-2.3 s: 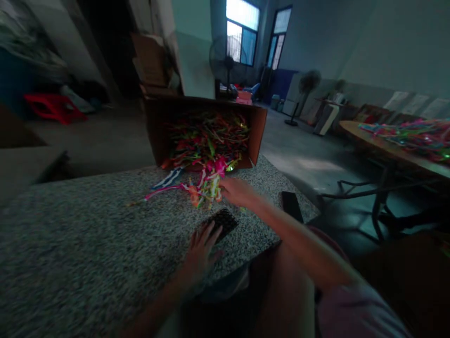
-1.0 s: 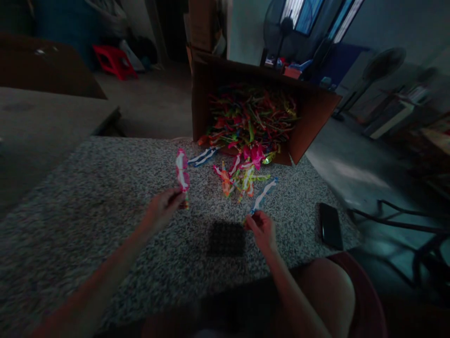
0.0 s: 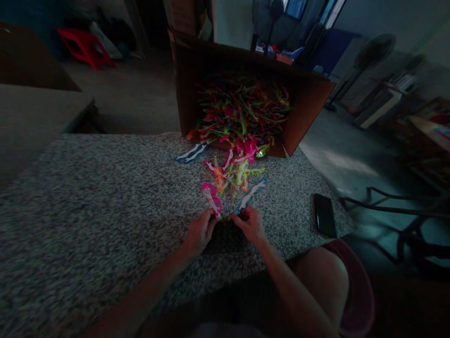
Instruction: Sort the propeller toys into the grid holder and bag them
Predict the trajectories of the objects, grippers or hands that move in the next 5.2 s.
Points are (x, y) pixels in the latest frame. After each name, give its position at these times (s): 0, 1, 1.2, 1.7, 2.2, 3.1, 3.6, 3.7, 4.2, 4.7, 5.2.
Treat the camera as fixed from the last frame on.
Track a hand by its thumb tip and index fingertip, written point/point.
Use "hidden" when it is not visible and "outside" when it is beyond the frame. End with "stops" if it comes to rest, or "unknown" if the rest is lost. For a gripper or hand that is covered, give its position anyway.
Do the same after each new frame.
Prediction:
black grid holder: (226, 238) (226, 238) (222, 231) (223, 240) (225, 240) (223, 243) (220, 248) stops
blue propeller toy: (250, 195) (268, 195) (257, 201) (275, 222) (241, 197) (231, 206) stops
pink propeller toy: (212, 200) (166, 187) (193, 202) (196, 227) (210, 205) (220, 209) stops
yellow propeller toy: hidden hidden hidden hidden (243, 174) (242, 171) (253, 182) (263, 189) (244, 217) (232, 215) (230, 214)
orange propeller toy: (219, 177) (219, 177) (219, 177) (219, 177) (219, 177) (219, 177) (219, 177) (223, 162) (200, 223) (213, 220) (212, 219)
left hand: (217, 219)/(216, 218) (190, 210)/(189, 213) (202, 216)/(200, 220) (197, 249)/(198, 244) (215, 225)/(215, 224) (208, 230)/(213, 219) unknown
right hand: (233, 214)/(238, 217) (253, 215)/(252, 216) (247, 218)/(248, 220) (253, 241)/(252, 233) (227, 218)/(232, 219) (238, 190)/(242, 190) (249, 202)/(251, 206) (250, 211)/(252, 213) (229, 235)/(234, 235) (223, 236)/(225, 233) (224, 239)/(224, 233)

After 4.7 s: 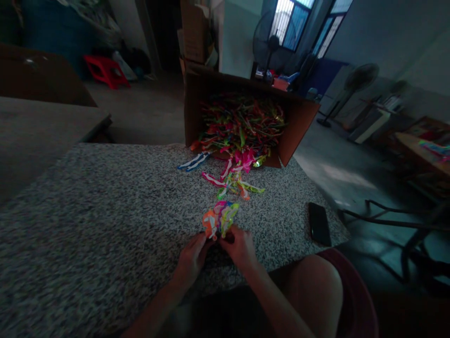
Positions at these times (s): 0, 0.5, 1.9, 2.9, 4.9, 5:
orange propeller toy: (210, 223) (210, 220) (208, 213) stops
pink propeller toy: (213, 179) (213, 179) (183, 227) (259, 236) (229, 225) (229, 225)
yellow propeller toy: (252, 188) (252, 188) (233, 235) (215, 228) stops
green propeller toy: (225, 190) (225, 190) (225, 190) (225, 190) (198, 201) (193, 203)
left hand: (212, 242)/(215, 238) (210, 243)/(212, 238) (195, 257)/(191, 252) (219, 276)/(220, 261) (194, 214)/(191, 211) (193, 216)/(190, 213)
right hand: (220, 239)/(221, 237) (220, 242)/(221, 236) (219, 249)/(225, 243) (231, 256)/(232, 254) unknown

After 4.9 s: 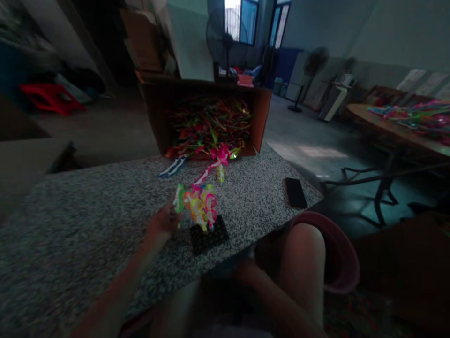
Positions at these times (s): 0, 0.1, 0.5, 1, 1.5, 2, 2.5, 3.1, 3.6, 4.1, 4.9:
green propeller toy: (179, 200) (175, 203) (172, 199) (178, 198) (166, 217) (188, 227) (196, 226) (196, 221) (195, 225) stops
yellow propeller toy: (221, 174) (221, 174) (217, 169) (239, 203) (232, 200) (228, 209) (207, 218) (202, 217) stops
pink propeller toy: (202, 177) (202, 177) (202, 177) (202, 177) (202, 177) (202, 177) (202, 177) (202, 177) (202, 177) (184, 187) (138, 212)
pink propeller toy: hidden hidden hidden (222, 171) (222, 171) (222, 171) (222, 171) (222, 171) (222, 171) (208, 176) (237, 186)
left hand: (179, 213)/(176, 212) (179, 215)/(175, 214) (176, 214)/(168, 211) (179, 214)/(176, 216) (167, 238)/(169, 240) (205, 240)/(201, 243) (203, 243)/(203, 240) (201, 243)/(203, 238) (182, 228)/(188, 226) unknown

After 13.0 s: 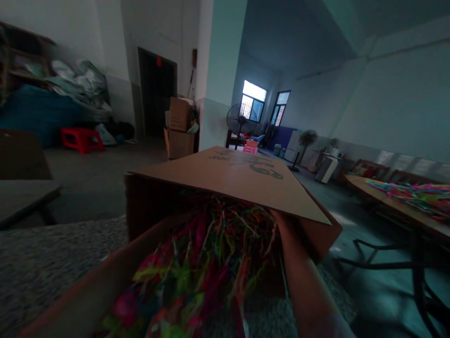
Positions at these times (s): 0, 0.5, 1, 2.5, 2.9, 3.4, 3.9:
large cardboard box: (229, 211) (227, 204) (239, 222) stops
bunch of colorful propeller toys: (207, 263) (217, 258) (201, 279) outside outside outside (119, 337)

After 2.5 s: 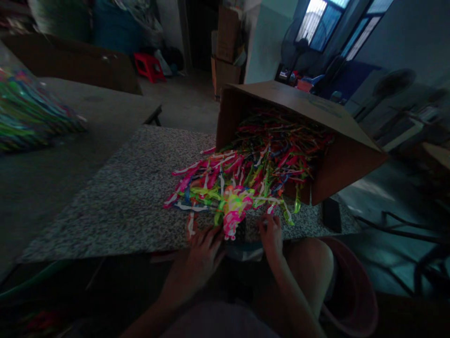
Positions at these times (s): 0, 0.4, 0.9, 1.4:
bunch of colorful propeller toys: (225, 178) (225, 178) (213, 178) (222, 175)
left hand: (220, 250)/(225, 235) (218, 218)/(220, 208) (221, 193)/(228, 190) (206, 183)/(212, 182)
right hand: (260, 222)/(262, 215) (264, 228)/(267, 228) (259, 229)/(264, 226) (259, 225)/(261, 222)

